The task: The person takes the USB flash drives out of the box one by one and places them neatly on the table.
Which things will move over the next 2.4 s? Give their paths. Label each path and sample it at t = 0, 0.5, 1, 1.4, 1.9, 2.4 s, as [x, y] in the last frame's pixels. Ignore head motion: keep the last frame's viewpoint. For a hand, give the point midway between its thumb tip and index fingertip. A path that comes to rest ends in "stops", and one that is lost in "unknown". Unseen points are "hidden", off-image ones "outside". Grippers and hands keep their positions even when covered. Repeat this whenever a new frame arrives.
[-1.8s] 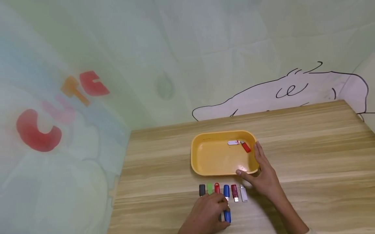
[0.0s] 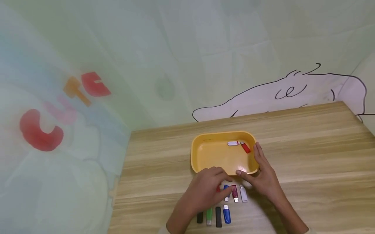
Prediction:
left hand: [225, 184] [225, 168] [228, 157] [231, 150] [232, 147] [237, 148]

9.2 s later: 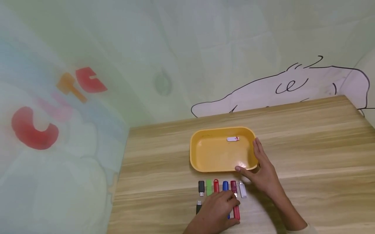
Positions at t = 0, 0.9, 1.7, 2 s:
left hand: [232, 212] [226, 188] [228, 148] [228, 142]

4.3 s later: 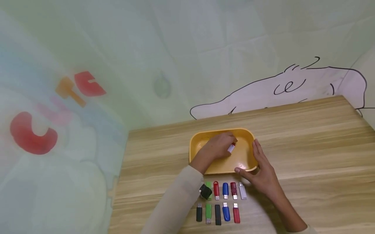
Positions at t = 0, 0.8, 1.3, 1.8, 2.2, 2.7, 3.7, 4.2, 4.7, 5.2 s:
white USB flash drive with red mark: [231, 148] [231, 148] [231, 149] [233, 150] [231, 152] [232, 159] [236, 181] [239, 192] [243, 203] [246, 210]
left hand: [226, 147] [226, 147] [226, 149] [227, 150] [225, 152] [226, 158] [231, 180] [233, 190] [237, 200] [240, 209]

